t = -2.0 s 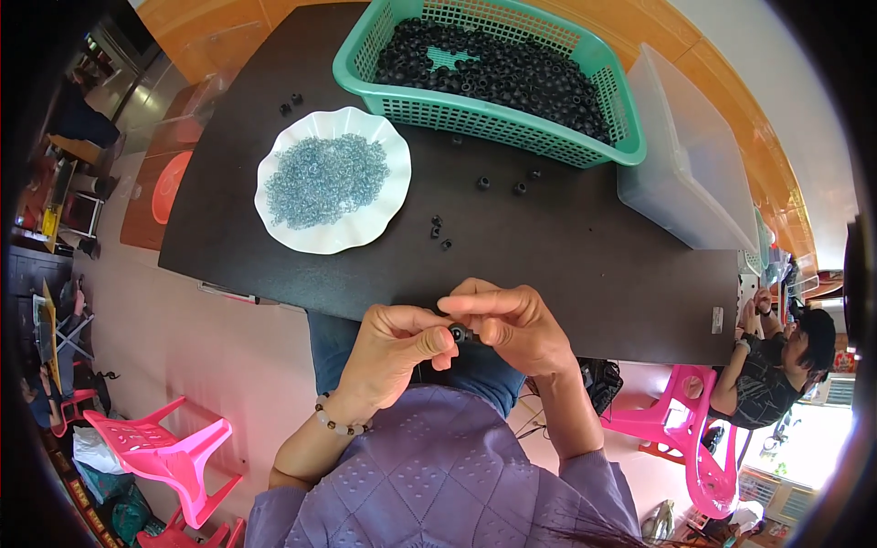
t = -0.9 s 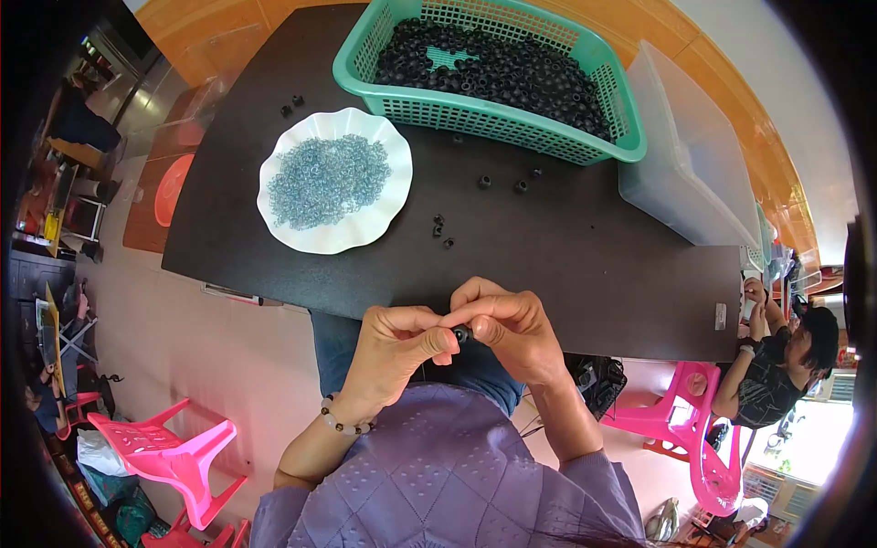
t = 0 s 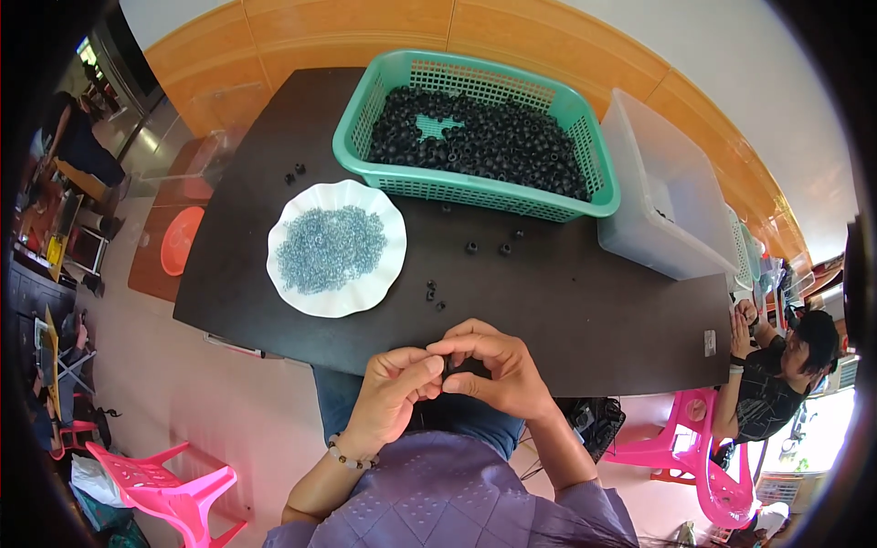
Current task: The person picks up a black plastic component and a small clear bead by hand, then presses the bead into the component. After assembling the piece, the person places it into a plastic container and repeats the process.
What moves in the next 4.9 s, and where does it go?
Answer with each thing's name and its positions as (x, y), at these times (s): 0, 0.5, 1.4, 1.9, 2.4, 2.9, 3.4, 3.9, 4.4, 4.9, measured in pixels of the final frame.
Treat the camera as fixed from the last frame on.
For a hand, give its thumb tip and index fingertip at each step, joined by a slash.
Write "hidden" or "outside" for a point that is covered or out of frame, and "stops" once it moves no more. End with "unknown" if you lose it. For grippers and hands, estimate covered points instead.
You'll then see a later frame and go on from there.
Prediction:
black plastic assembled piece: (448, 364) (466, 335) hidden hidden hidden hidden hidden hidden hidden hidden
handful of black plastic components: hidden hidden hidden hidden hidden (439, 135) (429, 145) (471, 90) (452, 273) (461, 260)
left hand: (431, 361)/(441, 363) (434, 335)/(444, 350) (424, 335)/(431, 345) (437, 347)/(437, 352) (445, 351)/(443, 352) (447, 352)/(445, 353) (447, 350)/(443, 352) (446, 347)/(442, 352) (451, 346)/(448, 349) (454, 345)/(451, 346)
right hand: (448, 385)/(437, 349) (470, 348)/(468, 326) (654, 172)/(659, 175) (470, 115)/(468, 110) (428, 138)/(443, 110) (431, 149)/(437, 131) (426, 162)/(432, 152) (445, 93)/(468, 118) (443, 275)/(462, 268) (453, 281)/(466, 234)

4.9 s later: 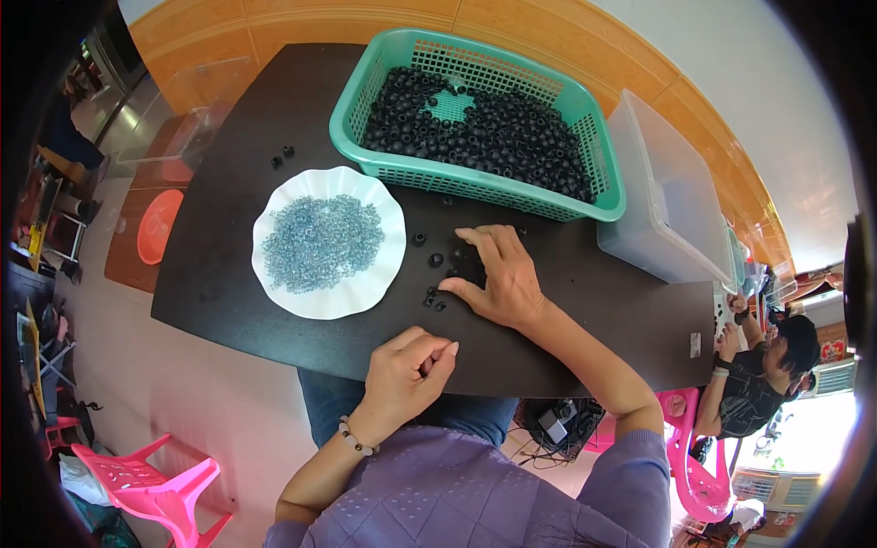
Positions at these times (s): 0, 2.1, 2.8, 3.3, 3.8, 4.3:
black plastic round housing: hidden (516, 281) (474, 379) (451, 382) (430, 371) (431, 374)
left hand: (452, 349)/(449, 349) (436, 341)/(438, 341) (449, 368)/(475, 371) (436, 376)/(456, 372) (409, 357)/(442, 372) (411, 361)/(434, 371)
right hand: (451, 279)/(468, 231) (522, 290)/(518, 274) (474, 396)/(475, 371) (463, 397)/(470, 369) (459, 385)/(467, 350) (439, 387)/(438, 359)

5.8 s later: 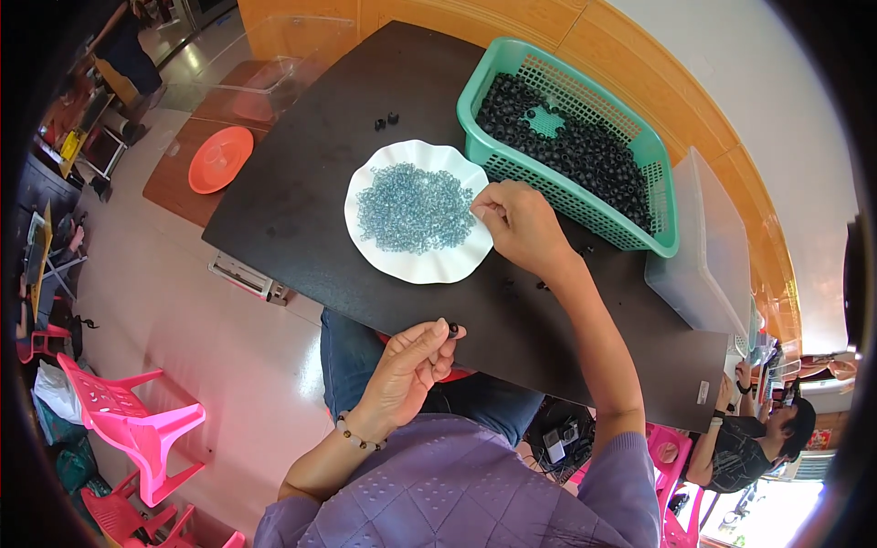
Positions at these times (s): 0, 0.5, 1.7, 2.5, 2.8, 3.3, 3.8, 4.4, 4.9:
black plastic round housing: (454, 329) (453, 328) (455, 328) (450, 329) (451, 328) (474, 319) (493, 292) (447, 213) (438, 196)
small clear spring-like bead: hidden hidden hidden hidden hidden (498, 303) (513, 303) (469, 221) (459, 187)
left hand: (437, 326)/(458, 330) (436, 322)/(460, 332) (442, 322)/(465, 332) (437, 323)/(459, 332) (437, 322)/(458, 331) (460, 317)/(481, 321) (487, 296)/(493, 288) (453, 223)/(450, 204) (426, 191)/(440, 191)
right hand: (484, 211)/(485, 209) (481, 224)/(483, 217) (476, 201)/(466, 189) (479, 210)/(474, 206) (481, 202)/(475, 199) (512, 301)/(503, 293) (528, 307)/(526, 295) (479, 227)/(479, 207) (471, 193)/(461, 184)

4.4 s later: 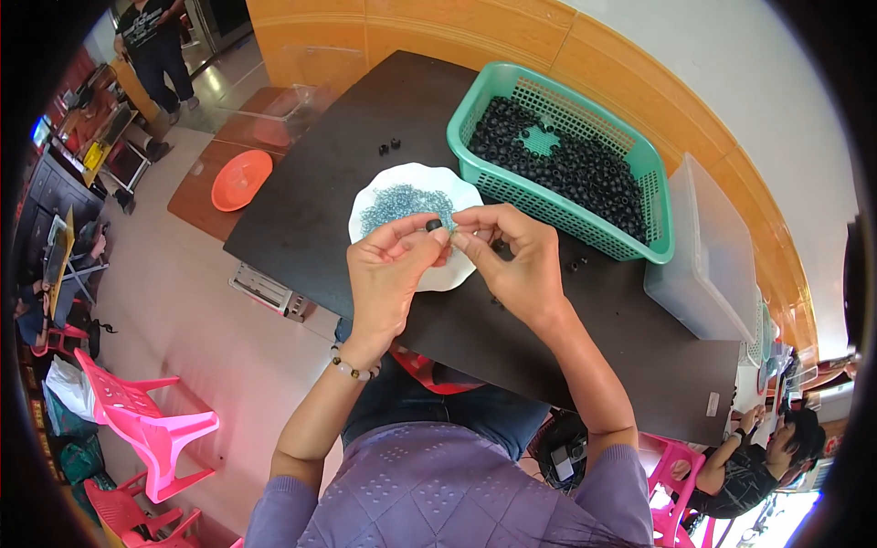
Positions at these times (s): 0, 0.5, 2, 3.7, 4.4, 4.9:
black plastic round housing: (434, 226) (428, 212) (423, 239) (429, 231) (488, 328) (502, 354)
small clear spring-like bead: (454, 233) (444, 203) (441, 234) (445, 231) (526, 337) (526, 357)
left hand: (439, 235)/(438, 219) (416, 208)/(430, 208) (436, 247)/(434, 238) (434, 237)/(433, 235) (472, 324)/(501, 323) (497, 364)/(513, 345)
right hand: (463, 238)/(463, 220) (454, 208)/(446, 200) (443, 217)/(437, 230) (453, 228)/(453, 226) (533, 342)/(534, 330) (534, 363)/(537, 353)

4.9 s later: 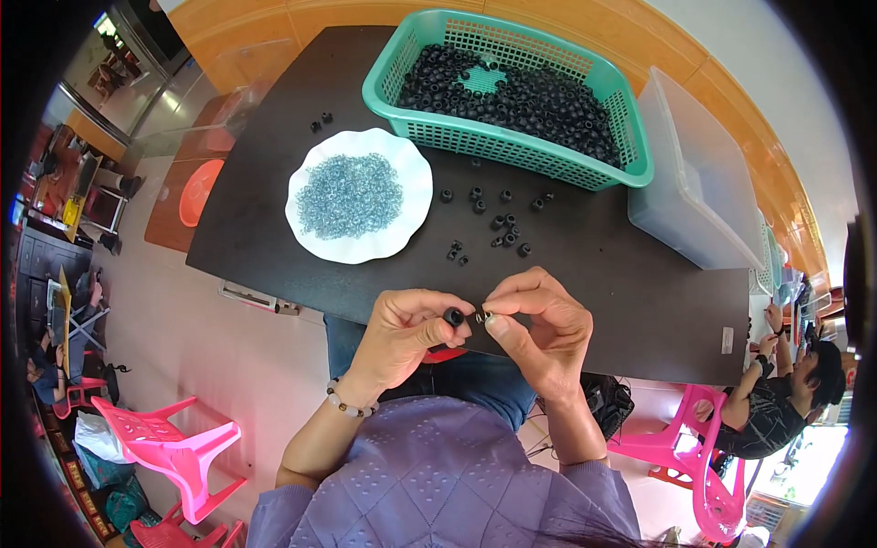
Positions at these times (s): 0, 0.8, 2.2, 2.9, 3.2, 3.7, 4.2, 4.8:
black plastic round housing: (454, 316) (451, 315) (458, 355) (448, 336) (445, 340) (441, 326) (453, 327) (454, 326)
small clear spring-like bead: (481, 316) (460, 315) (459, 355) (449, 336) (448, 340) (443, 326) (454, 327) (457, 326)
small black plastic plunger: hidden hidden (495, 241) (495, 241) (499, 233) (506, 218) (503, 299) (491, 313)
left hand: (447, 330)/(469, 304) (446, 325)/(463, 304) (441, 349)/(469, 352) (434, 333)/(456, 335) (433, 336)/(452, 337) (429, 324)/(451, 323) (437, 324)/(458, 328) (442, 321)/(465, 322)
right hand: (492, 323)/(492, 310) (475, 320)/(470, 308) (466, 364)/(461, 339) (537, 252)/(530, 237) (510, 247)/(502, 235) (517, 227)/(513, 219) (510, 304)/(510, 295) (502, 307)/(492, 304)

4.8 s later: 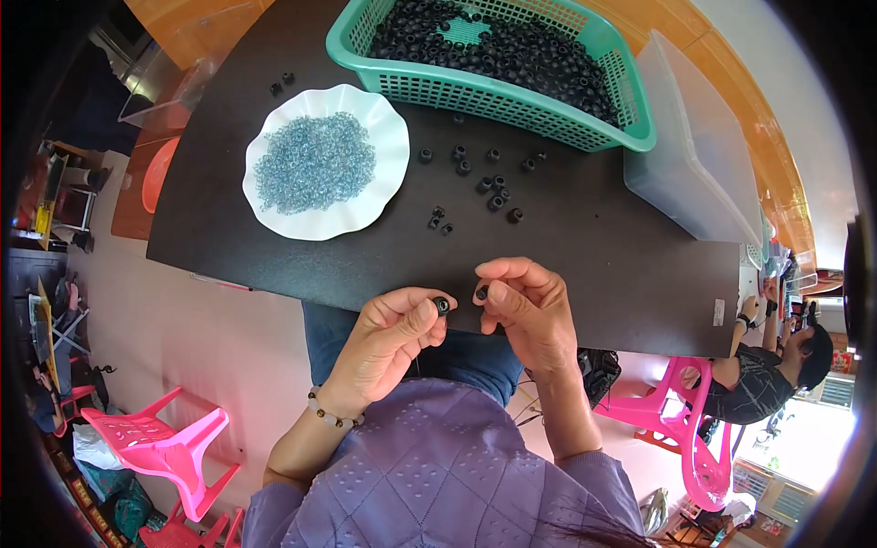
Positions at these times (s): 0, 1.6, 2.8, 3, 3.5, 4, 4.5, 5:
black plastic round housing: (440, 306) (453, 317) (456, 330) (458, 340) (465, 353) (469, 374) (478, 416) (486, 270)
small clear spring-like bead: (443, 306) (457, 317) hidden hidden hidden hidden hidden hidden
small black plastic plunger: (482, 292) (470, 316) (467, 332) (472, 341) (477, 352) (481, 373) (489, 323) (496, 271)
left hand: (425, 302)/(451, 300) (439, 323)/(457, 308) (451, 333)/(456, 319) (452, 345)/(463, 327) (456, 360)/(465, 338) (465, 378)/(471, 359) (476, 427)/(477, 406) (459, 260)/(478, 275)
right hand: (493, 284)/(482, 279) (474, 317)/(476, 306) (474, 318)/(466, 293) (478, 349)/(443, 316) (484, 365)/(447, 332) (481, 384)/(457, 358) (484, 428)/(462, 404) (492, 290)/(466, 249)

